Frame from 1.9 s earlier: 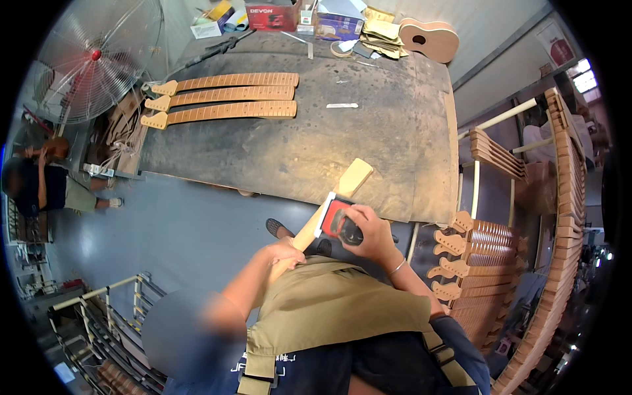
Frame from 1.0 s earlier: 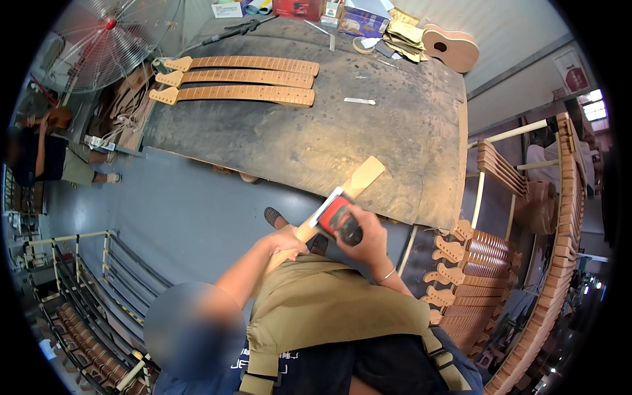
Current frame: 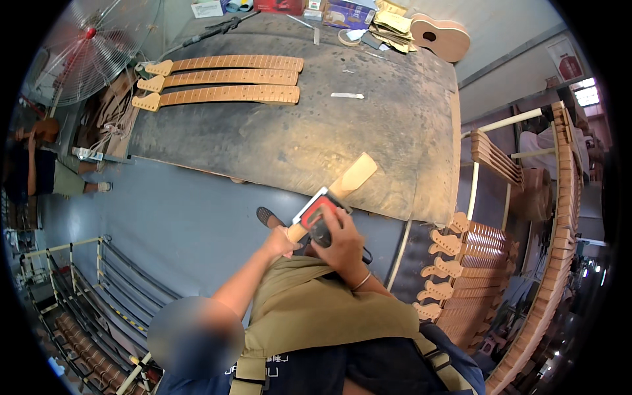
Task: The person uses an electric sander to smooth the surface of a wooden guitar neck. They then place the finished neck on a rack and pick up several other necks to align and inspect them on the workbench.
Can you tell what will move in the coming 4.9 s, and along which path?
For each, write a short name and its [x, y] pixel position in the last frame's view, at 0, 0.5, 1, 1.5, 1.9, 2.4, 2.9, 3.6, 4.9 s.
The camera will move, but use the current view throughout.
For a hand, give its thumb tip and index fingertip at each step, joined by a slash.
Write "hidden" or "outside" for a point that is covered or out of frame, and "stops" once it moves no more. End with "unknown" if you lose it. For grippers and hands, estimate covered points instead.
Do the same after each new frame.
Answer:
red and black electric sander: [318, 216] [318, 205] [320, 222] [342, 201] [332, 219] [335, 214] [330, 209] [335, 208] [332, 213]
left hand: [301, 246]/[294, 246] [302, 247]/[293, 246] [300, 243]/[289, 244] [297, 244]/[286, 246] [294, 244]/[284, 246] [291, 242]/[278, 241] [296, 245]/[287, 241] [297, 250]/[288, 247] [298, 254]/[290, 248]
right hand: [315, 238]/[321, 203] [315, 231]/[323, 195] [316, 239]/[325, 208] [334, 222]/[351, 191] [327, 234]/[336, 202] [323, 233]/[334, 204] [315, 235]/[323, 205] [326, 233]/[335, 202] [334, 232]/[346, 204]

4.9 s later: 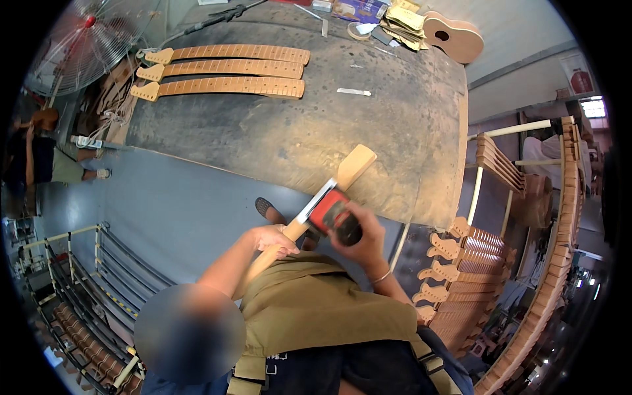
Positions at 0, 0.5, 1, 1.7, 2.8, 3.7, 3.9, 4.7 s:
red and black electric sander: [333, 215] [314, 236] [335, 215] [314, 240] [340, 217] [344, 209] [328, 229] [345, 211]
wooden guitar neck: [298, 226] [295, 220] [294, 223] [315, 203] [287, 227] [286, 220] [316, 194] [284, 222]
left hand: [296, 252]/[288, 246] [297, 249]/[294, 243] [292, 248]/[288, 249] [288, 247]/[283, 246] [285, 245]/[277, 244] stops
right hand: [334, 234]/[347, 207] [320, 247]/[331, 220] [334, 231]/[343, 206] [317, 255]/[324, 228] [329, 239]/[344, 212] [326, 231]/[340, 204] [320, 245]/[330, 216] [319, 231]/[334, 201]

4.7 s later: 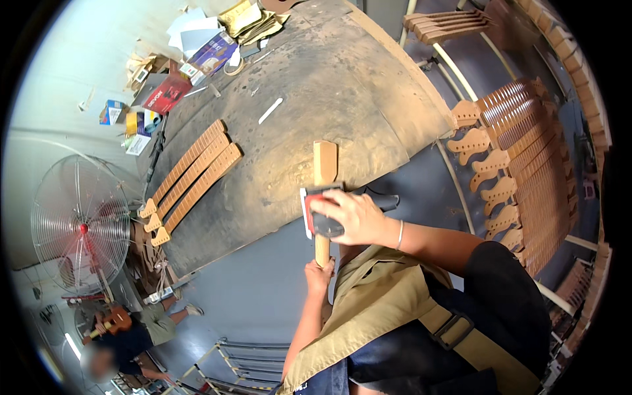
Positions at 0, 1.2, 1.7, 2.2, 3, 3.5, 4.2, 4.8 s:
red and black electric sander: [323, 211] [316, 195] [311, 214] [316, 130] [303, 117] [250, 135] stops
wooden guitar neck: [322, 243] [319, 235] [321, 246] [324, 248] [218, 246] [195, 233] [187, 237] [183, 237]
black air blow gun with hose: [159, 143] [159, 143] [159, 143] [159, 143] [159, 143] [166, 143] [134, 167] [129, 203]
left hand: [333, 259]/[330, 263] [332, 267]/[324, 266] [339, 262]/[335, 265] [341, 261]/[343, 270] [234, 247]/[220, 246] [209, 231]/[200, 227] [181, 253]/[183, 252] [172, 246]/[175, 248]
right hand: [328, 238]/[314, 209] [331, 222]/[314, 193] [328, 229]/[309, 203] [339, 131]/[322, 98] [332, 98]/[315, 73] [169, 147]/[152, 150] [110, 185]/[116, 185] [106, 224]/[108, 222]

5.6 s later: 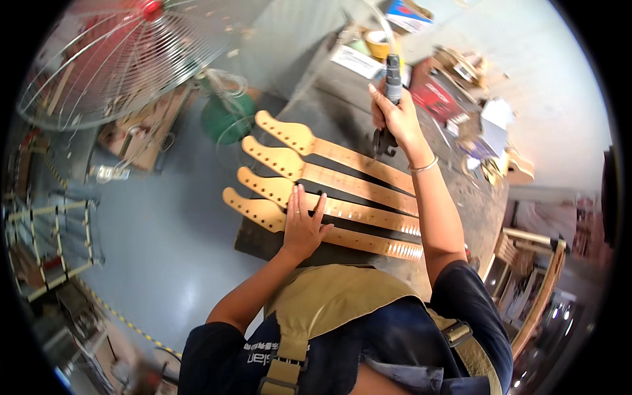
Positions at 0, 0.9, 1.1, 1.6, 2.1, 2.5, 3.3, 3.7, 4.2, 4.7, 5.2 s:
wooden guitar neck: [336, 236] [336, 236] [336, 236] [343, 236] [348, 258] [339, 265] stops
wooden guitar neck: [338, 208] [338, 208] [338, 208] [338, 208] [338, 208] [350, 218] [338, 250] stops
wooden guitar neck: [338, 181] [338, 181] [338, 181] [338, 181] [338, 181] [338, 181] [349, 192] [358, 226] [358, 226] [357, 230] [376, 250]
wooden guitar neck: [346, 157] [346, 157] [346, 157] [346, 157] [346, 157] [346, 157] [346, 157] [348, 154] [335, 206] [338, 205] [376, 239]
black air blow gun with hose: [387, 118] [281, 87] [269, 67] [387, 90] stops
left hand: [333, 226]/[321, 194] [305, 235]/[300, 210] [282, 221]/[266, 202] [319, 236]/[317, 223] [323, 254]/[332, 229] [304, 214]/[306, 201] [312, 194]/[319, 174] [329, 184]/[341, 149] [303, 204]/[315, 192] [359, 233]/[356, 236] [395, 245]/[389, 236]
right hand: [369, 88]/[379, 99] [307, 104]/[305, 110] [286, 93]/[292, 89] [456, 56]/[473, 49] [425, 230]/[433, 228] [416, 243]/[425, 244] [427, 210]/[421, 211] [420, 200]/[433, 180] [410, 245]/[417, 231] [398, 238]/[403, 227] [401, 296]/[416, 282]

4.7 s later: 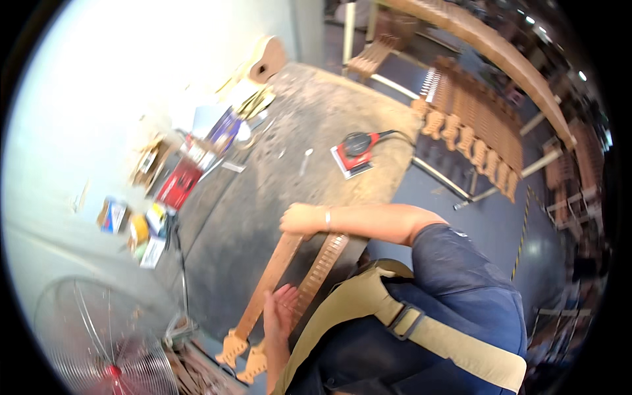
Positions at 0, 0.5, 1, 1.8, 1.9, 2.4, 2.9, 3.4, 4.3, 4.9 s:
wooden guitar neck: [299, 314] [299, 314] [299, 314] [299, 314] [299, 314] [299, 314] [299, 314] [299, 314] [310, 301] [423, 223]
wooden guitar neck: [306, 293] [306, 293] [306, 293] [306, 293] [306, 293] [306, 293] [306, 293] [306, 293] [304, 296] [419, 212]
wooden guitar neck: [271, 292] [273, 298] [435, 129] hidden hidden hidden hidden hidden hidden hidden
wooden guitar neck: [265, 286] [277, 288] [440, 122] [408, 88] [402, 99] [418, 90] [435, 81] stops
left hand: [271, 294]/[284, 287] [266, 285]/[269, 277] [439, 136]/[425, 140] [412, 82]/[404, 83] [408, 90]/[401, 90] [405, 104]/[398, 103] [414, 86]/[410, 89] [306, 211]/[302, 214] [305, 322]/[280, 314] [388, 258]/[364, 246]
right hand: [304, 236]/[294, 229] [344, 266]/[329, 251] [478, 182]/[479, 165] [469, 161]/[472, 158] [468, 174]/[473, 172] [465, 182]/[470, 182] [461, 180]/[462, 178] [433, 212]/[425, 200] [340, 249]/[332, 248] [448, 181]/[448, 160]

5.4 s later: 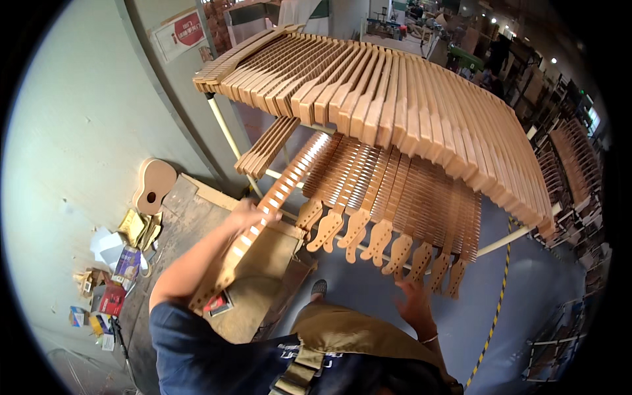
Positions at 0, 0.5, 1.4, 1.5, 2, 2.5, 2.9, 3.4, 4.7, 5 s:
wooden guitar neck: [260, 219] [288, 170] [288, 195] [289, 195] [296, 185] stops
bunch of wooden guitar necks: [268, 146] [268, 146] [268, 146] [268, 146] [268, 146] [268, 146] [268, 146] [245, 150] [252, 153] [249, 145]
left hand: [278, 217]/[265, 213] [310, 155]/[299, 153] [315, 178]/[312, 176] [317, 179]/[315, 177] [321, 179]/[320, 177] [299, 164]/[293, 158] [279, 172]/[272, 165] [300, 155]/[289, 147] [278, 165]/[261, 152] [290, 164]/[270, 147]
right hand: [394, 301]/[399, 284] [394, 300]/[405, 284] [378, 290]/[389, 276] [376, 290]/[387, 276] [364, 285]/[374, 274] [366, 284]/[375, 273] [367, 286]/[376, 275] [372, 287]/[379, 275] [325, 224]/[327, 214] [300, 148]/[297, 161]

